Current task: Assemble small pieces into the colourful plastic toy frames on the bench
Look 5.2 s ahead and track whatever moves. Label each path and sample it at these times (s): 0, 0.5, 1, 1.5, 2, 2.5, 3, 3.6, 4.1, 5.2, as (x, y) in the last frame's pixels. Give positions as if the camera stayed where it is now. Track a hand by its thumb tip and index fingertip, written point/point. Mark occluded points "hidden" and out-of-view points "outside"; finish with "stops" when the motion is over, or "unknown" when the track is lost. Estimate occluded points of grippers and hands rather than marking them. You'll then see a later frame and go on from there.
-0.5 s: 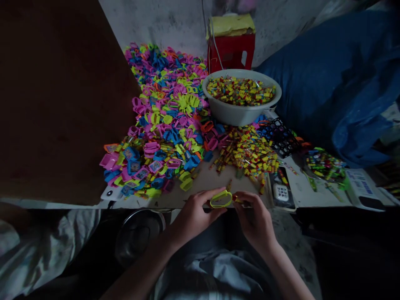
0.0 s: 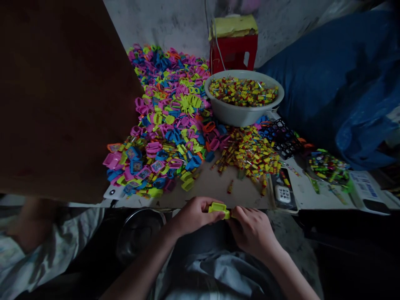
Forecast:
yellow toy frame: (218, 209) (157, 166) (137, 147) hidden hidden hidden hidden hidden hidden hidden
small yellow-red insert piece: (228, 214) (172, 162) hidden hidden hidden hidden hidden hidden hidden hidden
blue toy frame: (210, 156) (210, 156) (210, 156) (210, 156) (222, 163) (233, 195) (231, 201) (166, 160) (123, 147) hidden
small yellow-red insert piece: (230, 187) (230, 187) (229, 199) (240, 195) (242, 196) (249, 197) (246, 205) hidden hidden hidden
left hand: (227, 216)/(226, 206) (164, 167)/(159, 160) (147, 152)/(136, 144) (208, 158)/(206, 151) (221, 172)/(218, 168) (234, 205)/(235, 186) (235, 210)/(232, 195) (174, 164)/(167, 157) (133, 146)/(118, 143) (213, 166)/(215, 152)
right hand: (232, 218)/(232, 222) (232, 196)/(229, 186) (235, 200)/(230, 198) (241, 198)/(239, 194) (241, 199)/(238, 194) (252, 203)/(248, 196) (242, 209)/(242, 205) (218, 187)/(219, 174) (231, 192)/(234, 196) (236, 195)/(230, 190)

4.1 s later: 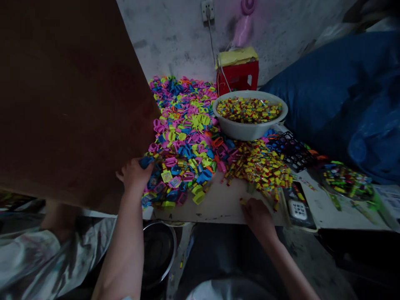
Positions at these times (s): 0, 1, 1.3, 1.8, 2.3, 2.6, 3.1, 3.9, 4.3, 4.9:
orange toy frame: hidden hidden (230, 165) (242, 186) (230, 181) (221, 201) (228, 212) (228, 220) (212, 212) (144, 162)
small yellow-red insert piece: (243, 201) (248, 208) (247, 207) (247, 207) (221, 215) (247, 205) (248, 215) (241, 221) (225, 217) hidden
pink toy frame: hidden (228, 169) (241, 186) stops
left hand: (154, 161)/(142, 158) (224, 178)/(225, 165) (230, 173)/(230, 165) (239, 189)/(243, 187) (231, 180)/(232, 178) (220, 190)/(226, 193) (243, 224)/(235, 205) (241, 231)/(235, 206) (222, 219)/(219, 201) (151, 161)/(143, 153)
right hand: (243, 205)/(246, 209) (248, 209)/(242, 204) (248, 210)/(242, 204) (246, 209)/(241, 203) (220, 216)/(217, 211) (243, 207)/(243, 200) (248, 219)/(245, 213) (244, 230)/(242, 232) (237, 222)/(238, 213) (256, 208)/(256, 209)

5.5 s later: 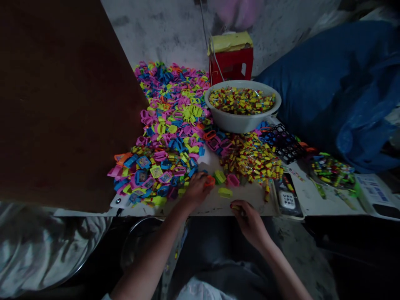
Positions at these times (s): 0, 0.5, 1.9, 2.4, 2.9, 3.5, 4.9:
orange toy frame: (210, 181) (222, 203) (208, 205) (118, 156) (126, 151) (123, 163) (123, 163)
small yellow-red insert piece: (234, 207) (242, 205) (224, 207) (131, 148) hidden hidden hidden
yellow toy frame: (225, 193) (225, 193) (225, 193) (225, 193) (225, 193) (226, 192) (227, 209)
left hand: (211, 186)/(210, 186) (230, 212)/(226, 192) (213, 208)/(211, 193) (127, 154)/(114, 149) (129, 149)/(122, 153) (222, 192)/(222, 188) (243, 224)/(235, 202)
right hand: (235, 210)/(232, 206) (243, 210)/(241, 206) (238, 212)/(238, 206) (264, 203)/(260, 197) (254, 203)/(249, 201) (245, 206)/(240, 201) (248, 215)/(244, 209)

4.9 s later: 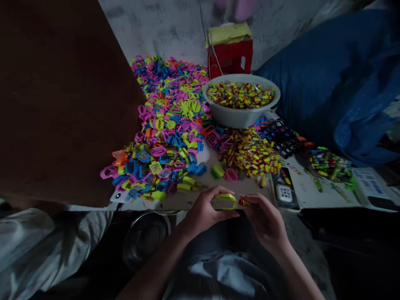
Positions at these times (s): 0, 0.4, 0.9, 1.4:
yellow toy frame: (224, 202) (222, 203) (220, 207) (215, 205)
small yellow-red insert piece: (244, 202) (239, 203) (233, 209) (229, 215)
left hand: (239, 215)/(232, 195) (237, 213)/(231, 193) (234, 213)/(230, 199) (225, 207)/(225, 198)
right hand: (245, 207)/(241, 202) (241, 210)/(238, 208) (234, 214)/(235, 217) (224, 216)/(226, 220)

